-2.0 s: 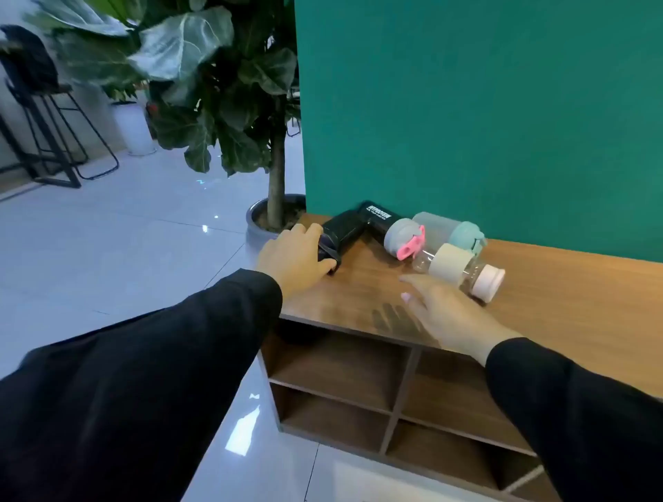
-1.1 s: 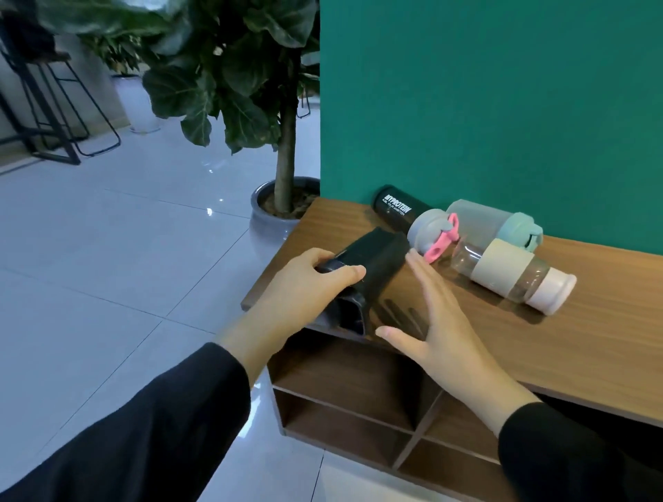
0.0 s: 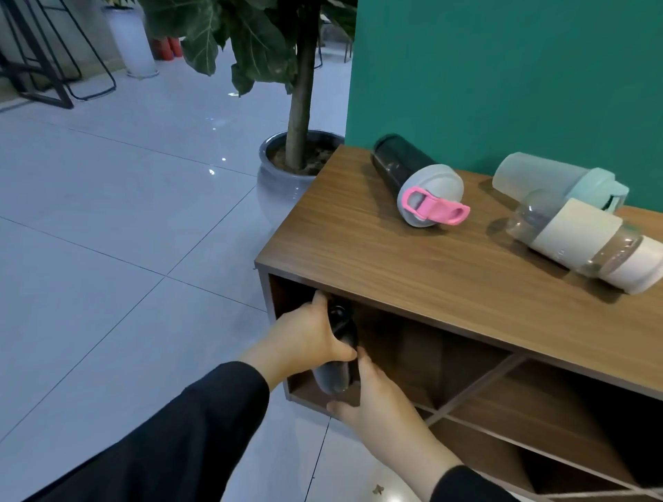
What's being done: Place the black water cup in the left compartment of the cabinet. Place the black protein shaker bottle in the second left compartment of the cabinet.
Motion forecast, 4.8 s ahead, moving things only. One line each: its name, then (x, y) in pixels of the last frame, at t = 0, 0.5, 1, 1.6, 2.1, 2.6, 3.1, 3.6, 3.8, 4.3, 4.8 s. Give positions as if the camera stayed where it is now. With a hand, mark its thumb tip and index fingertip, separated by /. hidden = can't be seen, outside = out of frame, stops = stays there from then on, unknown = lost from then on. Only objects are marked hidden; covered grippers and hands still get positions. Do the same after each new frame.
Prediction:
black water cup: (336, 347) (325, 330) stops
black protein shaker with grey and pink lid: (416, 180) (416, 180) (416, 180) (416, 180) (416, 180) (457, 171) (444, 167) (433, 238) (403, 365) (402, 414) (412, 368)
left hand: (359, 354)/(333, 302) (343, 319)/(327, 313) (349, 319)/(331, 304) (338, 318)/(334, 322) (374, 367)/(369, 401) (367, 357)/(367, 373) (366, 351)/(370, 368) (336, 334)/(374, 326) (292, 338)/(343, 313) (350, 379)/(366, 394) (372, 394)/(367, 393)
right hand: (328, 397)/(358, 341) (347, 389)/(355, 348) (342, 383)/(354, 338) (353, 374)/(347, 356) (470, 192)/(496, 149) (462, 217)/(495, 175) (452, 221)/(474, 153) (480, 352)/(506, 231) outside/(462, 366) (427, 497)/(504, 416) (392, 385)/(436, 337)

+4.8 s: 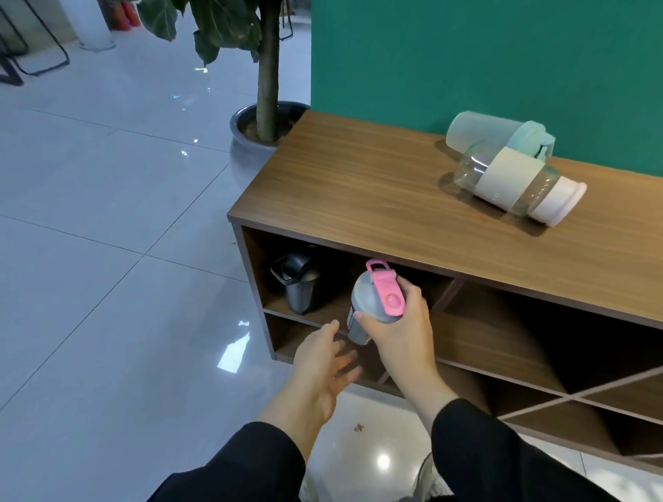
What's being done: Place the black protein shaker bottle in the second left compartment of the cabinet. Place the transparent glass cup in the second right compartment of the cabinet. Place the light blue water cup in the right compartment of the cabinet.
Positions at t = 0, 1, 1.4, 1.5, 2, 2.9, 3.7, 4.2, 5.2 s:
transparent glass cup with cream sleeve and white lid: (518, 183) (518, 183) (518, 183) (523, 179) (563, 249) (472, 324) (467, 318) stops
light blue water cup: (499, 137) (499, 137) (499, 137) (499, 137) (499, 137) (499, 137) (499, 137) (499, 137) (523, 150)
left hand: (338, 325)/(336, 329) (341, 313)/(343, 315) (352, 318)/(355, 321) (351, 320)/(355, 324) (359, 322)/(361, 325) (363, 320)/(365, 325) (367, 311)/(368, 317) (372, 285)/(378, 292) (376, 291)/(381, 298)
right hand: (354, 314)/(391, 273) (406, 354)/(393, 355) (547, 183)/(606, 175) (530, 191)/(580, 175) (589, 277)/(645, 217) (462, 322)/(487, 297) (474, 363)/(469, 348) (531, 158)/(572, 150) (522, 169)/(578, 150)

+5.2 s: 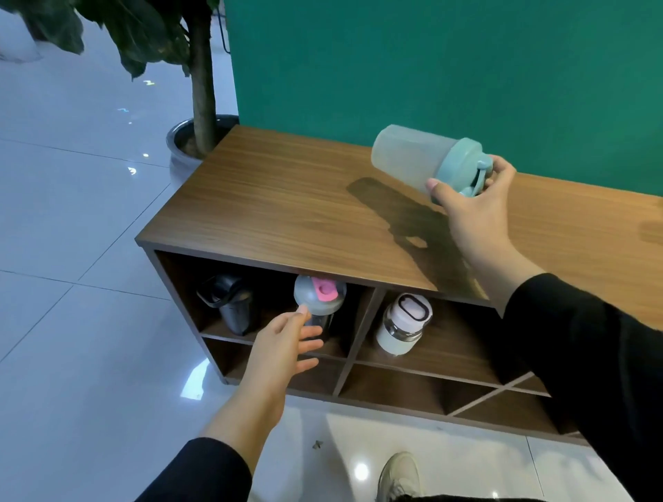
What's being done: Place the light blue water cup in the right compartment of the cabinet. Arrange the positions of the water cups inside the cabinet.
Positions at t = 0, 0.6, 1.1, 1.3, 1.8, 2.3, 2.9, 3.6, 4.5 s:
light blue water cup: (431, 161) (454, 396) (491, 347) (479, 341) (474, 342) (470, 341) (474, 345) stops
left hand: (303, 308)/(312, 314) (413, 362)/(417, 372) (443, 378)/(430, 379) (446, 371)/(439, 364) (471, 363)/(450, 331) (489, 356)/(475, 323) (402, 355)/(376, 338) (408, 349)/(389, 318) (296, 332)/(281, 304)
right hand: (430, 180)/(478, 160) (466, 457)/(556, 378) (489, 352)/(524, 324) (478, 342)/(512, 315) (471, 341)/(516, 315) (527, 336)/(515, 333) (443, 352)/(435, 331) (421, 355)/(423, 330) (321, 339)/(348, 316)

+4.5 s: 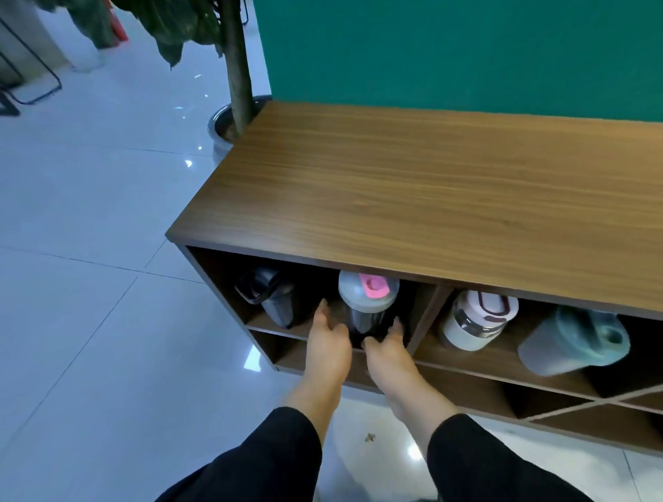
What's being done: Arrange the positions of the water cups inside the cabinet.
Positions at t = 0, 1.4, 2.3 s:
left hand: (339, 330)/(323, 298) (274, 320)/(267, 285) (267, 319)/(257, 296)
right hand: (368, 338)/(398, 311) (294, 326)/(303, 291) (295, 315)/(311, 284)

